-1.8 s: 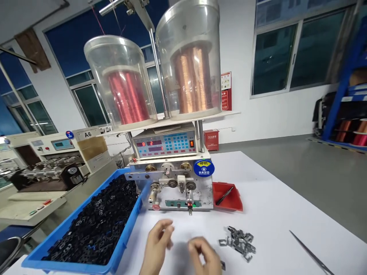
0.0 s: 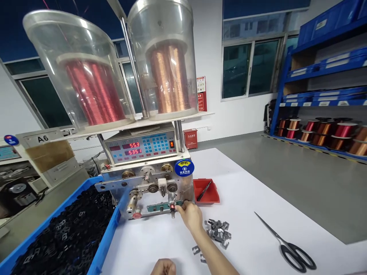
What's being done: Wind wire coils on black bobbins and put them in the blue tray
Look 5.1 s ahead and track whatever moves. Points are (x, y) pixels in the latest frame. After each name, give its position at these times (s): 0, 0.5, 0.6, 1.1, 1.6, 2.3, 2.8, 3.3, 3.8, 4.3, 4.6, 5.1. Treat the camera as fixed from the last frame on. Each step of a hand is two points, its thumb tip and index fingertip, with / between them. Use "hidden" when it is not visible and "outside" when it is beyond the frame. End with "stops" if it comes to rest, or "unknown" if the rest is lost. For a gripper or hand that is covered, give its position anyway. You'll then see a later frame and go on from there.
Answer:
U-shaped metal clip: hidden (203, 235) (203, 235) (203, 235) (208, 241) (213, 256) (206, 259) stops
right hand: (178, 206)/(182, 213) (212, 252)/(207, 250) (214, 257)/(209, 251) (205, 252)/(201, 246) (208, 242)/(201, 235) (216, 261)/(210, 252) (219, 248)/(215, 241) (223, 256)/(217, 254) (217, 252)/(213, 244) (221, 244)/(216, 243) (224, 252)/(221, 251) (222, 249)/(218, 246)

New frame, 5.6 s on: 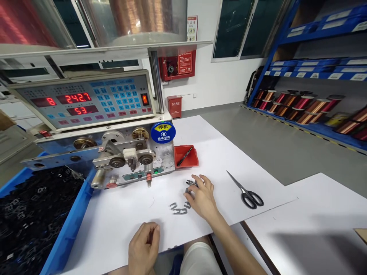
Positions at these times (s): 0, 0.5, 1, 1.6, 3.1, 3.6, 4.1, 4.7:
black bobbin wound with red wire: (149, 177) (149, 177) (149, 177) (149, 177) (150, 177) (152, 212) (156, 212) (151, 214)
left hand: (157, 227)/(159, 231) (157, 227)/(158, 231) (157, 227)/(159, 232) (157, 227)/(159, 233) (150, 170)/(148, 176) (147, 210)/(151, 204) (152, 211)/(154, 204) (149, 215)/(151, 207)
right hand: (188, 192)/(189, 192) (198, 189)/(196, 192) (203, 201)/(201, 206) (203, 199)/(201, 202) (152, 174)/(151, 171) (149, 202)/(151, 201) (157, 209)/(152, 212) (167, 220)/(160, 222)

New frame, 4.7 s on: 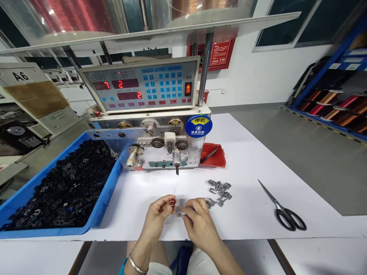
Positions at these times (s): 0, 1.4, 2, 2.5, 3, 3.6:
black bobbin wound with red wire: (173, 203) (177, 213) (178, 214) (175, 203) (183, 194) hidden
left hand: (172, 204)/(174, 198) (179, 216)/(180, 206) (181, 215)/(183, 208) (178, 206)/(180, 203) (186, 193)/(186, 193) (192, 193)/(189, 198)
right hand: (187, 213)/(180, 213) (190, 218)/(184, 214) (184, 217)/(178, 210) (179, 207)/(178, 204) (183, 198)/(184, 199) (185, 194)/(183, 190)

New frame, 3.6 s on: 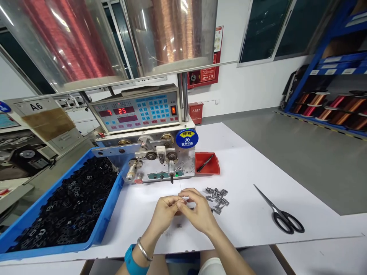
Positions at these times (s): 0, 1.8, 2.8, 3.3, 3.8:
black bobbin wound with red wire: hidden (175, 217) (143, 213) stops
black-handled scissors: (278, 212) (222, 221) hidden hidden (265, 207)
left hand: (186, 200)/(185, 206) (179, 207)/(180, 213) (143, 205)/(144, 207) (97, 200)/(95, 203) (132, 219)/(138, 212)
right hand: (181, 202)/(178, 198) (228, 232)/(219, 217) unknown

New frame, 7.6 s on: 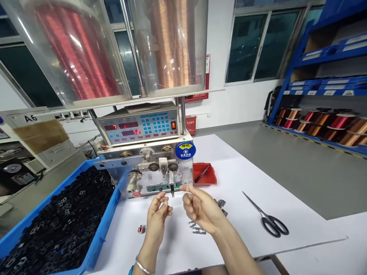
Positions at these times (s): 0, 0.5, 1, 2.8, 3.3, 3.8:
left hand: (168, 198)/(164, 191) (177, 188)/(173, 189) (174, 187)/(170, 194) unknown
right hand: (187, 183)/(181, 187) (175, 190)/(177, 201) (178, 186)/(175, 175) unknown

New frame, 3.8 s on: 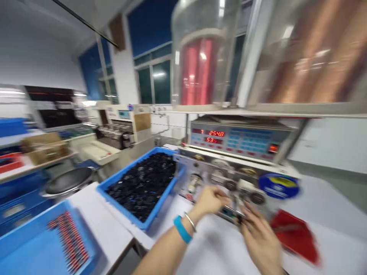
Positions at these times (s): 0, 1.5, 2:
left hand: (236, 207)/(228, 207) (232, 208)/(226, 209) (214, 213)/(210, 219)
right hand: (242, 224)/(241, 213) (243, 223)/(242, 209) (258, 233)/(254, 229)

